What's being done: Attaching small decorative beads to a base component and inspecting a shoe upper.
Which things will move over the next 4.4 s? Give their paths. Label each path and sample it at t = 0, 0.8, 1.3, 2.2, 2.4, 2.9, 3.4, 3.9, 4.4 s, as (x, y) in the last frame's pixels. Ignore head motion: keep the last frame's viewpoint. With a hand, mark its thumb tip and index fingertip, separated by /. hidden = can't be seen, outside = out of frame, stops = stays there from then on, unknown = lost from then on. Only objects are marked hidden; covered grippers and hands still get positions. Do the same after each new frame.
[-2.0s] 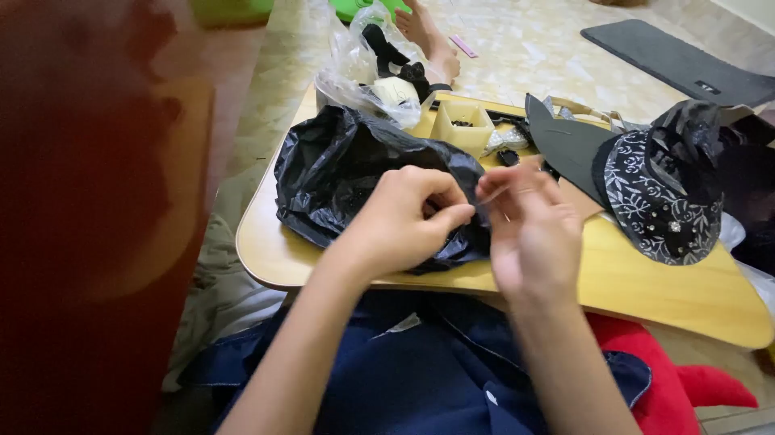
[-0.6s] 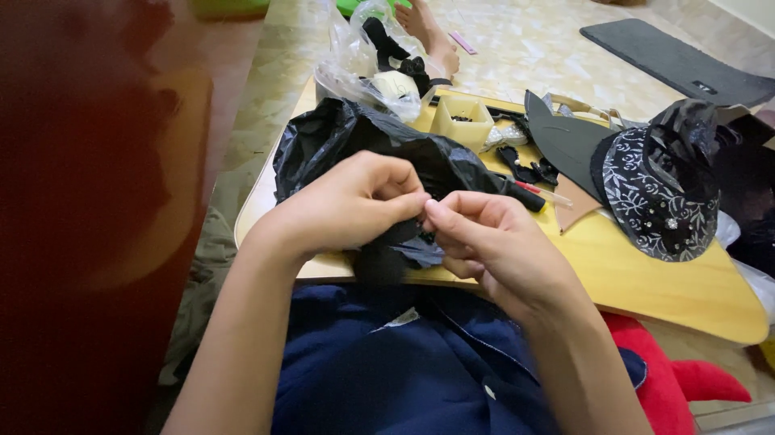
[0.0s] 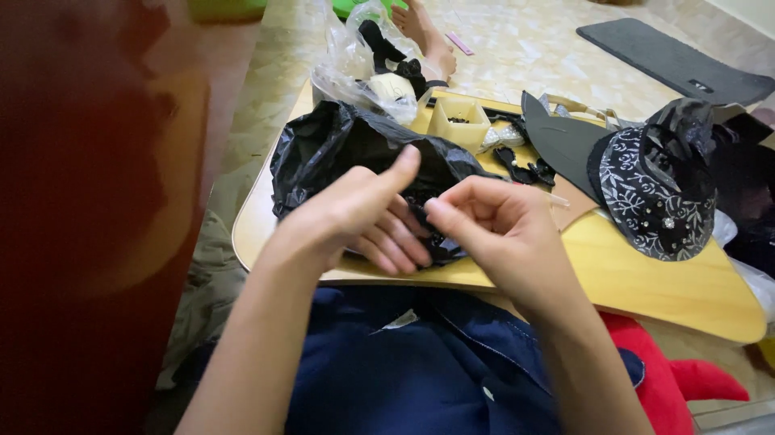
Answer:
black beaded fabric flower: (409, 217) (433, 180) (436, 158) (438, 163) (438, 163) (438, 164) (379, 152) (396, 180) hidden
thin sewing needle with thread: (426, 205) (440, 203) (449, 188) hidden hidden hidden (455, 198) (456, 195) (456, 192)
left hand: (413, 150)/(412, 242) (425, 199)/(426, 195) (424, 169)/(433, 168) (425, 169)/(432, 174) (425, 171)/(432, 175) (426, 171)/(434, 176) (367, 159)/(374, 163) (388, 186)/(394, 182) (365, 244)/(359, 185)
right hand: (437, 215)/(432, 220) (448, 214)/(447, 217) (459, 198)/(457, 188) (441, 224)/(434, 197) (441, 224)/(434, 197) (446, 222)/(439, 172) (466, 203)/(455, 212) (545, 172)/(551, 171) (464, 196)/(463, 186)

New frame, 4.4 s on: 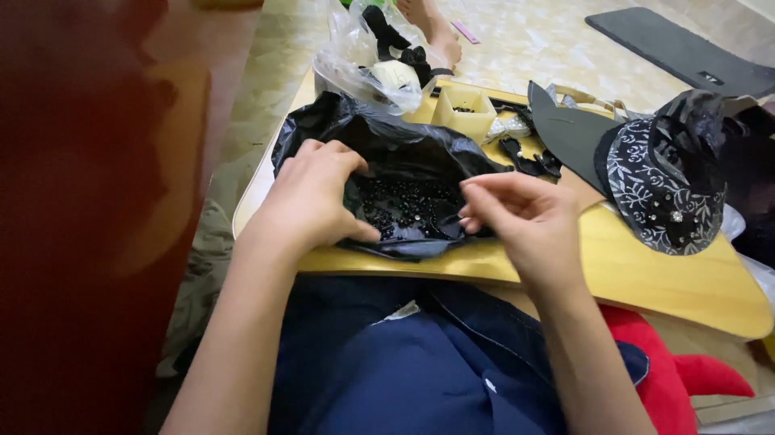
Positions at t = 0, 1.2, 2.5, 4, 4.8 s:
thin sewing needle with thread: (460, 187) (400, 240) (400, 235) (493, 174) (586, 141)
left hand: (367, 239)/(362, 180) (362, 259)/(358, 187) (365, 257)/(359, 185) (491, 180)/(496, 175) (437, 168)/(433, 176)
right hand: (468, 192)/(467, 181) (417, 248)/(408, 244) (418, 241)/(407, 236) (494, 171)/(477, 154) (616, 132)/(596, 134)

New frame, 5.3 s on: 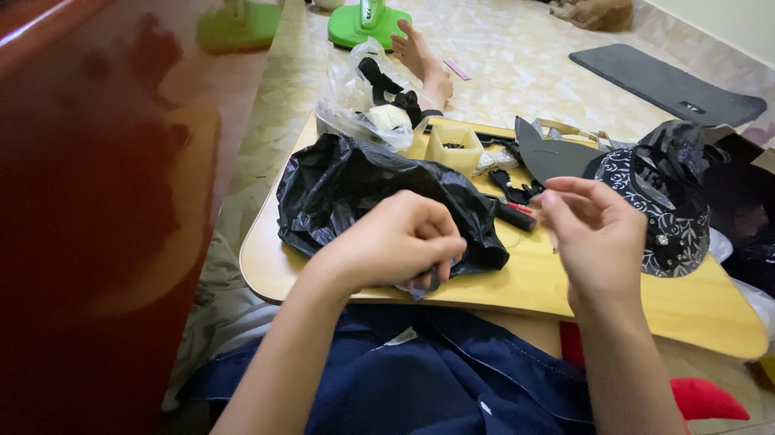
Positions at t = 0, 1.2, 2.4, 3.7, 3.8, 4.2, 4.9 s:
black beaded fabric flower: (426, 275) (427, 249) (418, 191) (450, 207) (447, 200) (461, 191) (456, 188)
thin sewing needle with thread: (540, 191) (457, 225) (456, 209) (461, 214) (462, 215) (475, 197) (482, 199)
left hand: (455, 253)/(451, 266) (438, 243)/(444, 220) (433, 193)/(424, 184) (448, 206)/(441, 186) (445, 189)/(436, 181) (455, 183)/(441, 183) (437, 196)/(445, 200)
right hand: (546, 200)/(548, 185) (470, 221)/(460, 226) (465, 216)/(461, 212) (454, 235)/(459, 242) (468, 217)/(462, 219) (476, 202)/(470, 203) (493, 198)/(479, 192)

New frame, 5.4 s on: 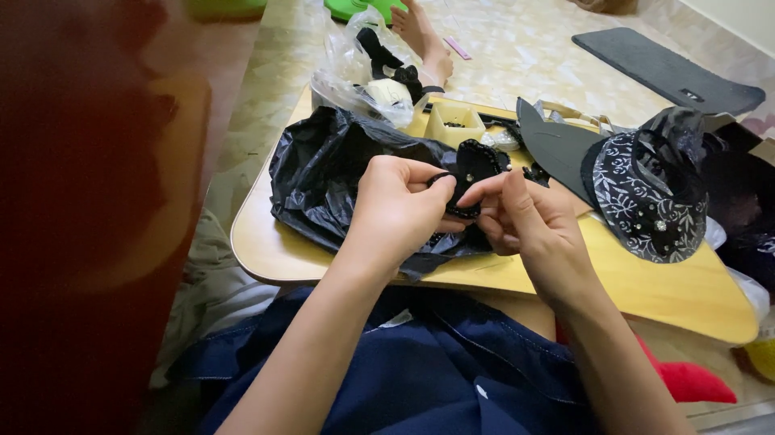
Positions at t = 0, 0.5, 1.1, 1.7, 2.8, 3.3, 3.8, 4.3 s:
black beaded fabric flower: (469, 178) (469, 181) (481, 195) (477, 200) (443, 200) (405, 184) (404, 158) (400, 143)
thin sewing needle with thread: hidden hidden hidden hidden (477, 216) (504, 218) (476, 200) (435, 174)
left hand: (443, 180)/(449, 178) (448, 182)/(454, 178) (464, 211)/(467, 210) (476, 227)/(470, 239) (440, 229)/(432, 232) (406, 212)/(398, 218) (411, 183)/(408, 193) (414, 165)/(416, 169)
right hand: (516, 166)/(465, 194) (518, 167)/(470, 166) (494, 188)/(498, 140) (489, 192)/(485, 144) (493, 208)/(477, 219) (519, 225)/(516, 229) (530, 176)/(525, 175) (448, 192)/(440, 195)

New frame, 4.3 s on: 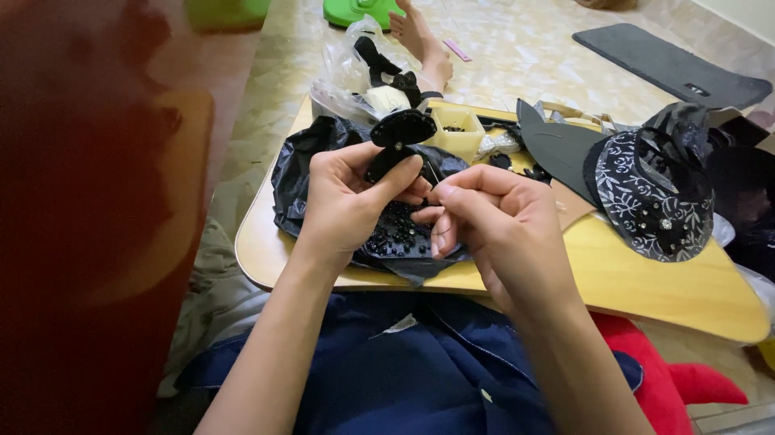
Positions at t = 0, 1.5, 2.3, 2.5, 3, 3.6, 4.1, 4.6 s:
black beaded fabric flower: (398, 145) (402, 150) (411, 161) (420, 169) (431, 173) (435, 168) (439, 184) (435, 187)
thin sewing needle with thread: (434, 175) (432, 176) (433, 170) (437, 172) (450, 179) (510, 154) (561, 133) (470, 156)
left hand: (413, 167)/(416, 170) (417, 168)/(424, 164) (424, 179)/(432, 166) (430, 188)/(436, 178) (451, 195)/(447, 194) (452, 195)/(454, 196) (454, 203)/(458, 207) (443, 205)/(443, 208)
right hand: (447, 193)/(439, 197) (445, 191)/(438, 196) (441, 178)/(433, 185) (445, 181)/(449, 183) (461, 181)/(449, 189) (554, 144)/(543, 149) (588, 127)/(570, 134) (477, 152)/(473, 157)

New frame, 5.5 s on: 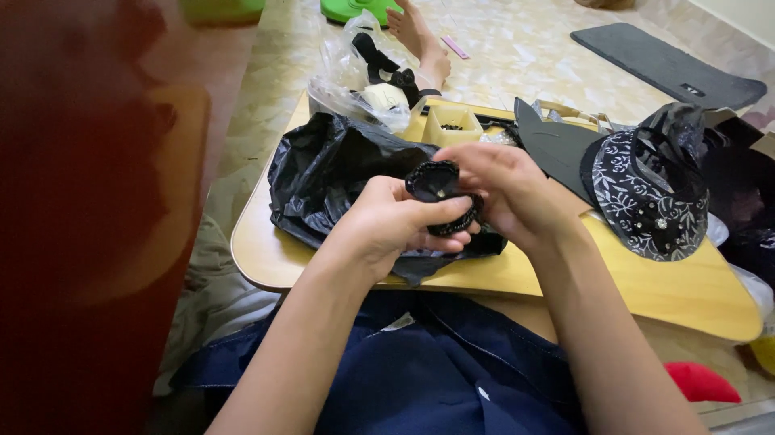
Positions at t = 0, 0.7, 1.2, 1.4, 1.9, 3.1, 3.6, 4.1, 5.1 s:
black beaded fabric flower: (441, 195) (427, 172) (429, 172) (431, 171) (432, 174) (431, 177) (429, 183) (397, 183) (404, 162)
thin sewing needle with thread: hidden (466, 190) (468, 190) (472, 190) (475, 187) (469, 187) (447, 176) (486, 142) (434, 183)
left hand: (468, 203)/(460, 206) (451, 176)/(440, 185) (452, 175)/(443, 185) (457, 179)/(450, 185) (462, 179)/(454, 185) (457, 182)/(449, 188) (453, 188)/(446, 195) (406, 195)/(402, 213) (423, 175)/(418, 182)
right hand: (458, 151)/(440, 155) (470, 183)/(468, 184) (470, 184)/(470, 184) (467, 181)/(470, 182) (476, 183)/(477, 184) (468, 182)/(473, 168) (444, 175)/(449, 181) (490, 140)/(492, 140) (444, 195)/(440, 196)

